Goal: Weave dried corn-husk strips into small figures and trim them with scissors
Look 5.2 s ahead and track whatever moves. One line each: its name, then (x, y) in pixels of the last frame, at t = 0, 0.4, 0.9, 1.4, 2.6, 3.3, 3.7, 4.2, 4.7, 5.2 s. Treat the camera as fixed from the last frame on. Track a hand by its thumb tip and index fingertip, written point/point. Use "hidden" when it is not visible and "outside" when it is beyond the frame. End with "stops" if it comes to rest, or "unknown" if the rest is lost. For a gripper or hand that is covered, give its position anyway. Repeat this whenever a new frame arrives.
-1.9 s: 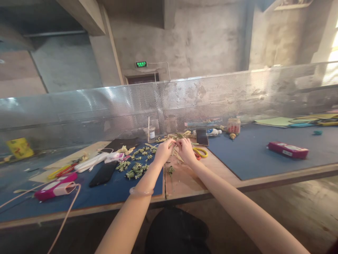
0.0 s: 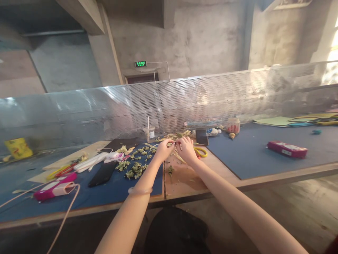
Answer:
left hand: (174, 145)/(175, 144) (173, 143)/(175, 143) (174, 143)/(175, 143) (175, 143)/(176, 144) (173, 142)/(173, 141) (171, 141)/(170, 141) (168, 140)/(168, 140) (166, 139)/(166, 140) (165, 138)/(164, 139) (169, 139)/(168, 140)
right hand: (177, 144)/(176, 144) (177, 144)/(176, 144) (176, 145)/(175, 145) (177, 144)/(177, 146) (176, 143)/(175, 145) (175, 146)/(175, 147) (174, 148)/(173, 150) (172, 150)/(172, 153) (170, 150)/(173, 151) (174, 145)/(176, 146)

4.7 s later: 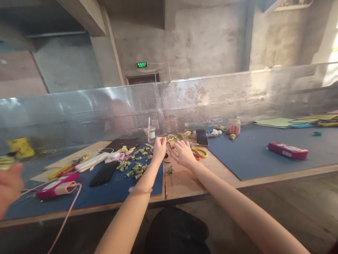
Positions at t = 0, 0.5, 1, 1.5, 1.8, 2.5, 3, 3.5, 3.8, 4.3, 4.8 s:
left hand: (166, 138)/(165, 140) (169, 140)/(169, 141) (171, 142)/(171, 142) (171, 143)/(171, 142) (170, 141)/(169, 141) (168, 139)/(168, 141) (167, 140)/(167, 141) (172, 141)/(169, 139) (170, 140)/(167, 139) (172, 141)/(169, 140) (173, 142)/(171, 141)
right hand: (170, 151)/(173, 151) (175, 145)/(176, 147) (178, 143)/(178, 146) (175, 146)/(174, 148) (176, 146)/(174, 147) (179, 146)/(177, 149) (179, 147)/(177, 148) (179, 142)/(178, 141) (177, 143)/(175, 142) stops

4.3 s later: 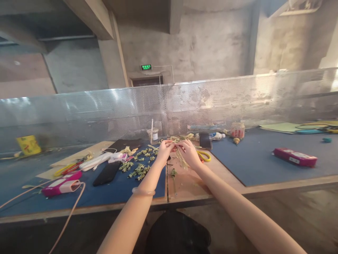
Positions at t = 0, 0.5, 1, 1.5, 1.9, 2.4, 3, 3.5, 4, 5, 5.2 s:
left hand: (175, 143)/(172, 142) (176, 144)/(174, 143) (177, 144)/(176, 144) (178, 145)/(179, 144) (177, 146)/(175, 141) (177, 145)/(175, 140) (177, 144)/(178, 144) (180, 146)/(180, 145) (179, 147)/(179, 147) (177, 145)/(179, 145) (178, 145)/(178, 144)

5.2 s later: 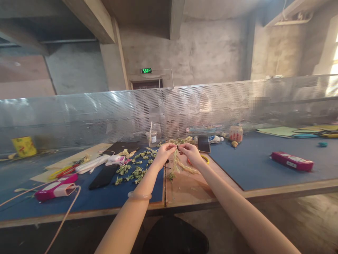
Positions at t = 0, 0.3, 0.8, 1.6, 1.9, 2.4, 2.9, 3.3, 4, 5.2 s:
partly woven corn-husk figure with loose strips: (176, 153) (176, 152) (176, 151) (176, 145) (174, 145) (174, 147) (173, 148) (174, 148) (174, 148) (176, 150)
left hand: (176, 148)/(177, 148) (176, 148)/(178, 145) (176, 148)/(178, 147) (173, 145)/(173, 145) (170, 144)/(170, 144) (172, 144)/(171, 145) (171, 144)/(172, 144) (172, 146)/(171, 142) (173, 145)/(172, 144) (177, 149)/(175, 149)

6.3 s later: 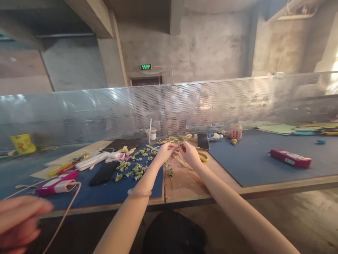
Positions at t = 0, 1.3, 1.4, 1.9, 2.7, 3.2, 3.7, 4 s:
partly woven corn-husk figure with loose strips: (178, 147) (179, 149) (178, 149) (177, 148) (175, 140) (175, 138) (171, 134) (171, 134)
left hand: (178, 147)/(177, 149) (179, 147)/(179, 149) (178, 146)/(179, 147) (176, 145)/(176, 144) (173, 142)/(171, 141) stops

